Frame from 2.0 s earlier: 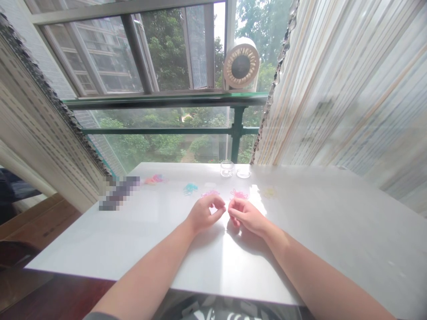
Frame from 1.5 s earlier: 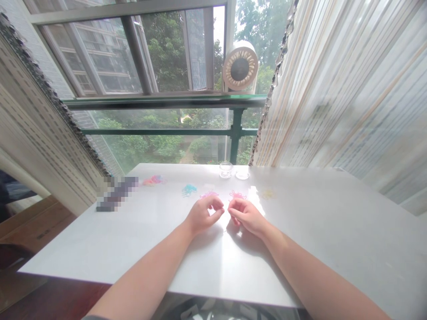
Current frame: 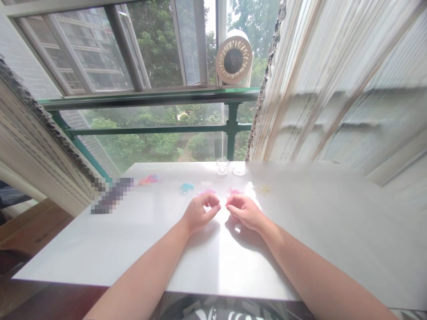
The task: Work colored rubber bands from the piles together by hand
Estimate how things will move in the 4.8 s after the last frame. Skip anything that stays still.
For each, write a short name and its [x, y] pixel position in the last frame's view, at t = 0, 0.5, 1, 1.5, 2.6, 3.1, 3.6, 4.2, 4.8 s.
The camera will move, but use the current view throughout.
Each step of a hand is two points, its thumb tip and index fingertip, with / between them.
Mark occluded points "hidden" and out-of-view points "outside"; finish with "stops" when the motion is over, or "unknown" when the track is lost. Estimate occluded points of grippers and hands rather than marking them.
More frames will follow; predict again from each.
small pink rubber band: [223, 206] [239, 194] [240, 192] hidden hidden hidden hidden hidden hidden
left hand: [219, 207]/[219, 204] [214, 203]/[214, 202] [214, 204]/[214, 203] [211, 201]/[211, 200] [176, 187]/[165, 183] [173, 189]/[164, 184] [174, 189]/[167, 184] [171, 189]/[170, 185] [172, 189]/[173, 184]
right hand: [227, 207]/[229, 209] [242, 196]/[239, 198] [244, 194]/[241, 196] [249, 191]/[243, 191] [227, 217]/[229, 224] stops

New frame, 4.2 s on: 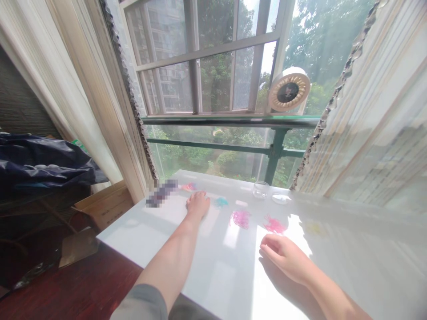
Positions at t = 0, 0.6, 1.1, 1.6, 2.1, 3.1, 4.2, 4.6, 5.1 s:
small pink rubber band: hidden hidden [213, 192] [234, 203] [264, 228] [263, 230] stops
left hand: [208, 199]/[206, 194] [208, 199]/[209, 194] [211, 195]/[213, 189] [231, 204]/[233, 203] [259, 227]/[264, 231] [257, 230]/[262, 231] [255, 231]/[261, 234] stops
right hand: [265, 247]/[265, 256] [265, 247]/[266, 256] [266, 246]/[267, 256] [266, 242]/[266, 249] [268, 234]/[266, 235] [268, 233]/[266, 240] [267, 235]/[262, 241] [267, 236]/[264, 239] [268, 235]/[266, 240]

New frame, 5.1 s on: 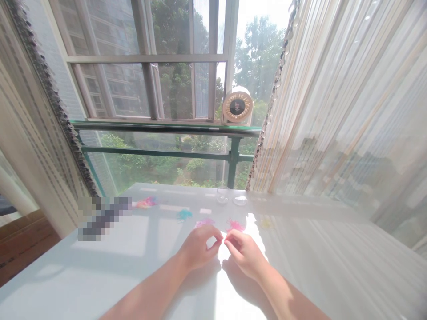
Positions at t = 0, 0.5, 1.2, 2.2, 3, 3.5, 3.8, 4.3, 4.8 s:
small pink rubber band: [223, 239] [224, 237] [223, 238] [241, 226] hidden hidden hidden hidden hidden
left hand: [216, 241]/[221, 243] [216, 239]/[221, 242] [217, 238]/[221, 237] [213, 235]/[217, 230] [207, 229]/[209, 225] [176, 207]/[178, 203] [157, 211]/[158, 205] [156, 215]/[156, 209] [168, 212]/[168, 206]
right hand: [228, 243]/[227, 248] [231, 242]/[229, 246] [229, 244]/[226, 245] [244, 228]/[240, 231] [250, 228]/[243, 223] [242, 230]/[239, 235] [225, 255]/[232, 265] stops

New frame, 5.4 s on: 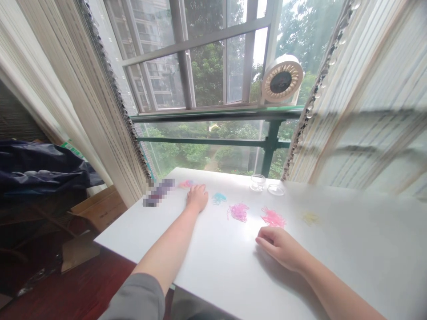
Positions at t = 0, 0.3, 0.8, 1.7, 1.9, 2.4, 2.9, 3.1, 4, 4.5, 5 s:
small purple rubber band: hidden [218, 193] [226, 211] [246, 211] [267, 222] [262, 222] stops
left hand: [207, 193]/[207, 187] [215, 196]/[218, 193] [228, 213]/[227, 210] [248, 216]/[248, 211] [267, 225]/[269, 225] [262, 222]/[262, 222] [259, 225]/[262, 223] [259, 224]/[261, 223] [258, 224]/[260, 221] [259, 223]/[258, 222] [260, 226]/[260, 224]
right hand: [259, 238]/[266, 249] [259, 238]/[264, 248] [261, 239]/[264, 247] [260, 240]/[261, 245] [260, 234]/[263, 238] [264, 225]/[266, 228] [266, 227]/[267, 231] [265, 227]/[267, 230] [266, 229]/[263, 224] [265, 228]/[264, 227] [264, 227]/[265, 228]

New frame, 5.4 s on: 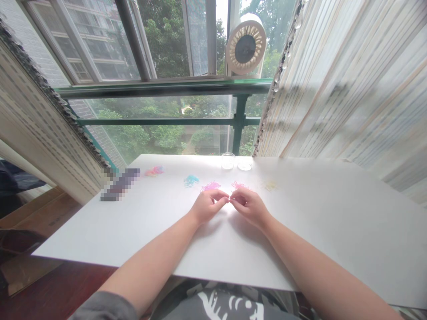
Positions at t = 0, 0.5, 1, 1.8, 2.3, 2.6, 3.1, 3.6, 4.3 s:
small purple rubber band: [230, 198] [229, 199] [229, 199] [208, 188] [208, 188] [210, 189] hidden hidden hidden
left hand: [227, 200]/[230, 200] [227, 199]/[229, 202] [226, 198]/[228, 201] [206, 188]/[207, 188] [206, 190]/[209, 189] [206, 190]/[209, 189] [203, 189]/[207, 185] [195, 184]/[203, 182] [171, 182]/[163, 177]
right hand: [232, 201]/[233, 203] [232, 202]/[233, 203] [233, 201]/[234, 203] [234, 201]/[233, 203] [233, 202]/[233, 205] [233, 203]/[233, 205] [231, 203]/[232, 207] [229, 205]/[233, 212] [228, 208]/[232, 215]

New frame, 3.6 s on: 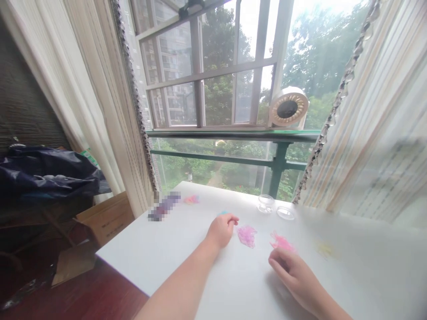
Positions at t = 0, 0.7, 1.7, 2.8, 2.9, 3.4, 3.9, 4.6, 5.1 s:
small pale rubber band: hidden hidden hidden [262, 233] [273, 240] [273, 247] stops
left hand: [231, 222]/[239, 221] [206, 212]/[199, 205] [201, 214]/[197, 208] [260, 236]/[259, 230] [270, 241]/[270, 235] [271, 249]/[269, 241] [268, 247]/[266, 238] [268, 251]/[268, 242] [269, 252]/[270, 244]
right hand: [271, 260]/[276, 272] [269, 263]/[273, 274] [270, 263]/[275, 274] [272, 260]/[270, 257] [274, 257]/[273, 251] [276, 254]/[277, 255] stops

